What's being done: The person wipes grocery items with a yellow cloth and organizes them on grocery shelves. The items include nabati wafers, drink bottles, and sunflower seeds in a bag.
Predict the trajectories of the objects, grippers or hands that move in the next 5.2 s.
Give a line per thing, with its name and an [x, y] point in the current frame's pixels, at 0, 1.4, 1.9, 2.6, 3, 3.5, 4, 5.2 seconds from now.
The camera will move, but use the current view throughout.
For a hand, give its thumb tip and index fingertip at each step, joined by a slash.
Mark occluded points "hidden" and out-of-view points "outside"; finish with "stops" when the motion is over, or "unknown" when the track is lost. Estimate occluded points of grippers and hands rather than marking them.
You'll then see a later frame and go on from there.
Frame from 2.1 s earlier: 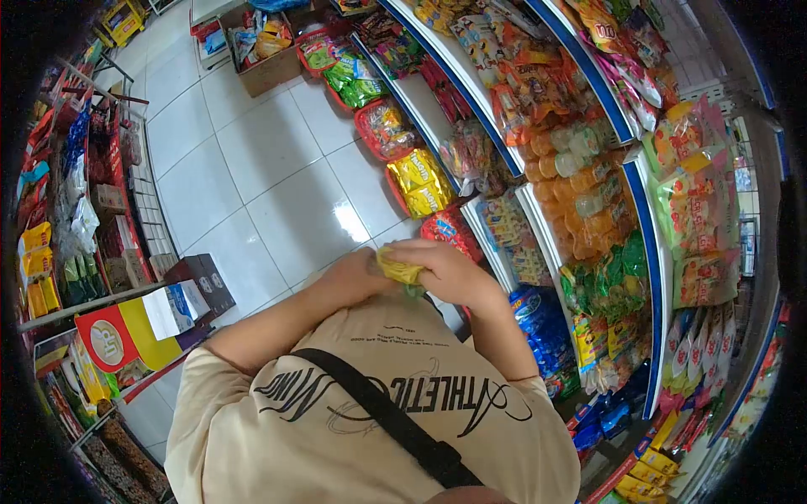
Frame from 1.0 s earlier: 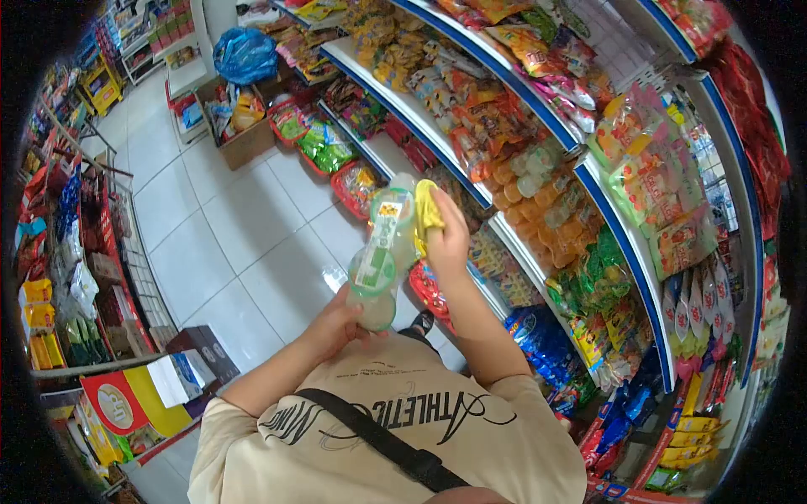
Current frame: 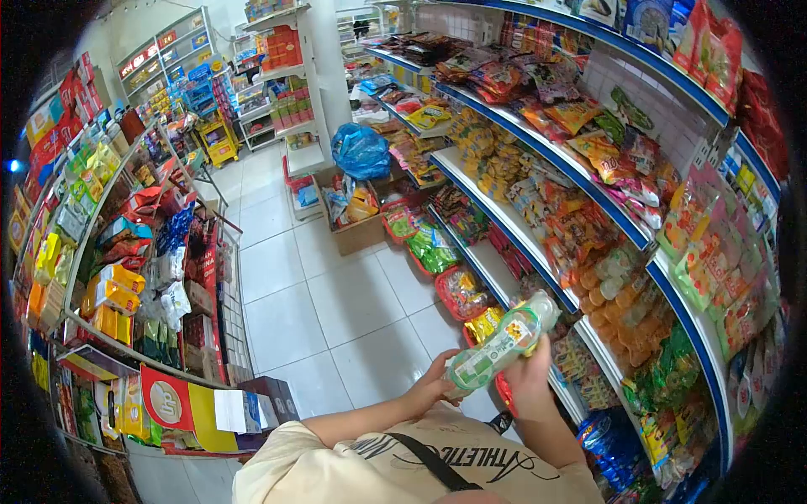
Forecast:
yellow cloth: [531, 345] [466, 365] [487, 327] [536, 359] [550, 346] [564, 355] [537, 339] [452, 293]
pack of green-lidded jelly cups: [502, 344] [522, 360] [501, 362] [615, 326] [650, 307] [644, 305] [638, 308] [641, 302]
left hand: [459, 383]/[459, 351] [465, 372]/[470, 357] [489, 334]/[491, 318] [535, 362]/[535, 348] [551, 343]/[546, 335] [565, 354]/[556, 344] [538, 337]/[529, 328] [449, 289]/[449, 282]
right hand: [542, 325]/[522, 312] [542, 349]/[532, 342] [508, 348]/[502, 336] [648, 304]/[633, 305] [691, 279]/[695, 270] [699, 277]/[696, 265] [651, 301]/[651, 300] [569, 280]/[562, 275]

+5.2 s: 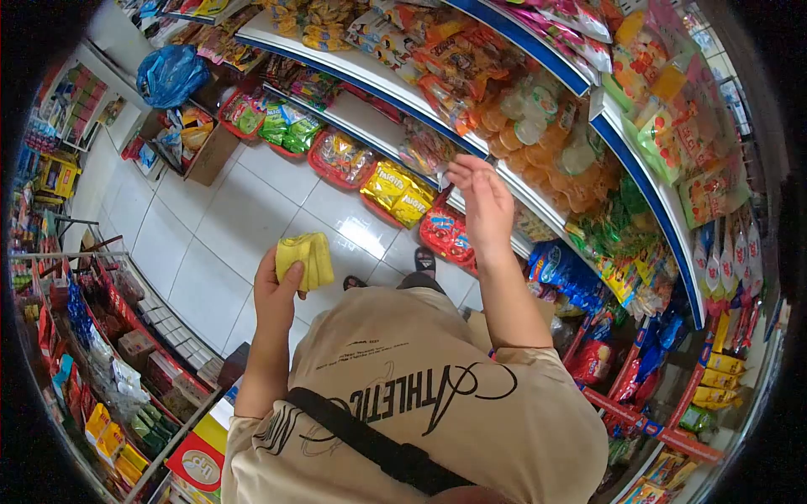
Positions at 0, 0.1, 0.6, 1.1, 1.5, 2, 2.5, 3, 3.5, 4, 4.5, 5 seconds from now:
yellow cloth: [305, 261] [305, 258] [341, 230] [378, 198] [344, 194] [389, 198] [426, 202] [456, 186] [402, 214] [344, 243] [271, 330] [230, 330]
pack of green-lidded jelly cups: [536, 102] [536, 102] [532, 100] [519, 130] [417, 191] [408, 218] [457, 246] [422, 215] [411, 258] [334, 297] [284, 309] [242, 329]
left hand: [297, 262]/[295, 243] [299, 259]/[295, 240] [335, 231]/[328, 215] [367, 191]/[357, 175] [302, 169]/[342, 156] [330, 243]/[353, 214] [392, 248]/[394, 209] [433, 244]/[397, 201] [428, 279]/[375, 264] [347, 309]/[301, 302] [257, 330]/[258, 327] [226, 348]/[228, 342]
right hand: [477, 173]/[464, 163] [486, 160]/[474, 151] [545, 103]/[521, 106] [522, 182]/[501, 179] [494, 220]/[467, 211] [428, 197]/[402, 202] [451, 209]/[436, 195] [463, 178]/[452, 173] [405, 210]/[395, 209] [357, 239]/[343, 235] [285, 336]/[268, 326] [242, 335]/[229, 326]

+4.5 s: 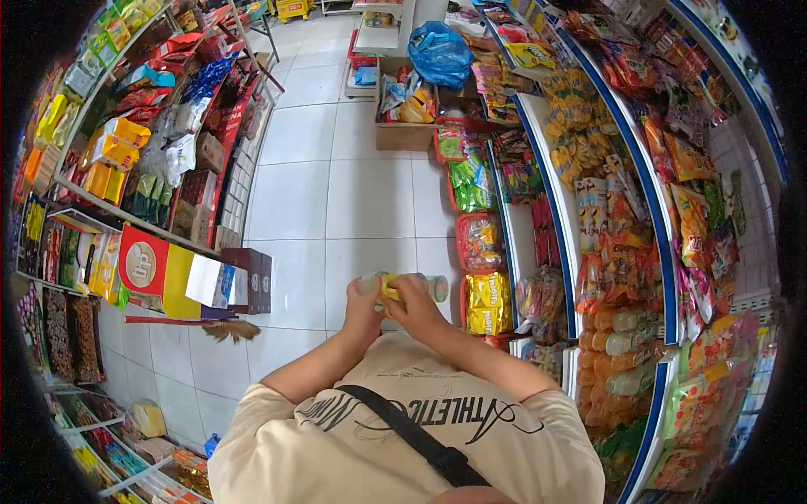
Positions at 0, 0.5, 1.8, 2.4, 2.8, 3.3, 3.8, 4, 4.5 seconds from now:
yellow cloth: [390, 290] [365, 255] [363, 307] [376, 274] [470, 207] [433, 280] [518, 322] [463, 308] [498, 353]
pack of green-lidded jelly cups: [406, 289] [366, 263] [347, 254] [365, 220] [403, 271] [435, 319] [487, 304] [510, 319] [526, 371]
left hand: [379, 277]/[367, 275] [343, 258]/[335, 255] [343, 276]/[355, 281] [356, 284]/[361, 275] [364, 338]/[374, 304] [353, 336]/[377, 300] [433, 369]/[439, 322] [450, 377]/[463, 329] [464, 398]/[478, 359]
right hand: [393, 304]/[391, 286] [368, 268]/[367, 252] [374, 312]/[369, 296] [382, 295]/[384, 276] [464, 222]/[474, 208] [473, 278]/[445, 278] [523, 314]/[519, 278] [485, 326]/[478, 296] [591, 334]/[558, 305]

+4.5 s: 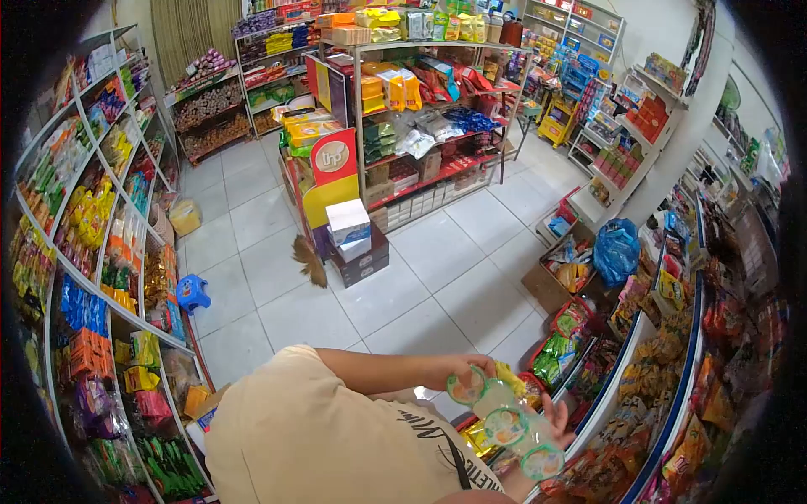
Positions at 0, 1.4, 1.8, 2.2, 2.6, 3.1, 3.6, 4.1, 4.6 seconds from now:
yellow cloth: [511, 379] [465, 310] [473, 303] [492, 370] [499, 321] [532, 363] [554, 385] [567, 352] [684, 378]
pack of green-lidded jelly cups: [506, 423] [490, 324] [488, 325] [492, 354] [550, 493] outside outside outside hidden
left hand: [462, 386]/[493, 377] [474, 309]/[472, 309] [469, 307]/[480, 307] [487, 355]/[493, 352] [498, 313]/[500, 312] [531, 352]/[533, 353] [546, 380]/[552, 379] [548, 363]/[565, 353] [578, 307]/[572, 310]
right hand: [568, 436]/[564, 399] [480, 333]/[507, 329] [475, 331]/[503, 330] [496, 387]/[503, 390] outside/[529, 503] outside [554, 477]/[553, 474] [564, 355]/[569, 350] [678, 376]/[692, 388]

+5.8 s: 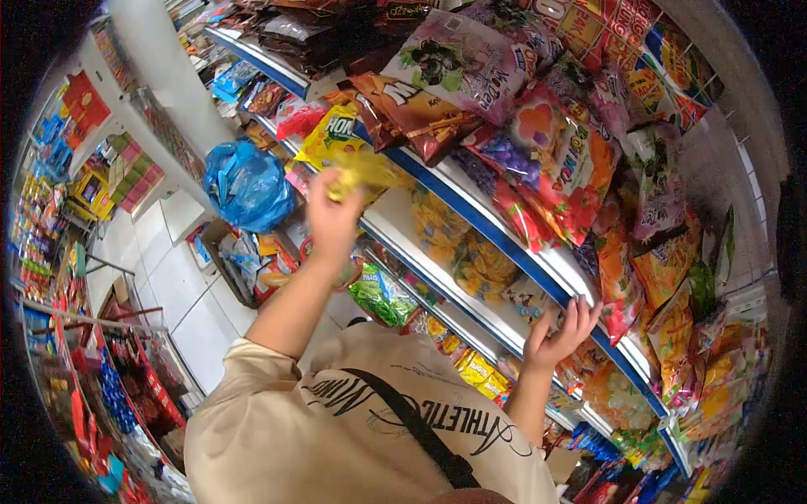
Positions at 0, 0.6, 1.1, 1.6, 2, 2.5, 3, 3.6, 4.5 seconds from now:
yellow cloth: [361, 174] [416, 190] [552, 310] [649, 407] [645, 394] [654, 406] [619, 362] [632, 377] hidden
left hand: [359, 189]/[344, 177] [414, 210]/[415, 191] [524, 342]/[550, 309] [553, 310]/[575, 298] [567, 308]/[577, 283] [568, 310]/[579, 284] [566, 307]/[578, 283] stops
right hand: [548, 312]/[571, 298] [543, 294]/[551, 284] [541, 321]/[558, 307] [639, 409]/[656, 412] [637, 397]/[656, 396] [652, 398]/[659, 404] [607, 367]/[633, 363] [620, 382]/[643, 377] unknown

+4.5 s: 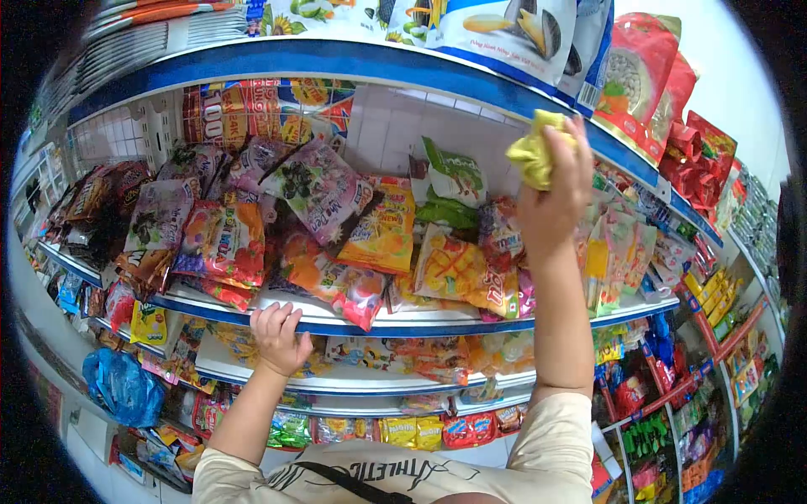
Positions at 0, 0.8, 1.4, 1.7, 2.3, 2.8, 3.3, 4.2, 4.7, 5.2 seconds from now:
yellow cloth: [536, 149] [546, 53] [527, 33] [575, 53] [623, 378] [484, 502] outside hidden hidden hidden
blue bag of sunflower seeds: [511, 35] [509, 23] [498, 38] [528, 31] [641, 245] [506, 416] [420, 502] outside hidden hidden
left hand: [306, 334]/[298, 312] [306, 334]/[298, 312] [307, 333]/[297, 311] [305, 333]/[296, 311] [349, 454]/[358, 428] [332, 423]/[376, 404] [407, 479]/[442, 498] outside unknown
right hand: [534, 155]/[551, 126] [521, 27]/[583, 6] [532, 25]/outside [566, 35]/[630, 0] [631, 365]/[676, 316] outside/[526, 458] outside unknown

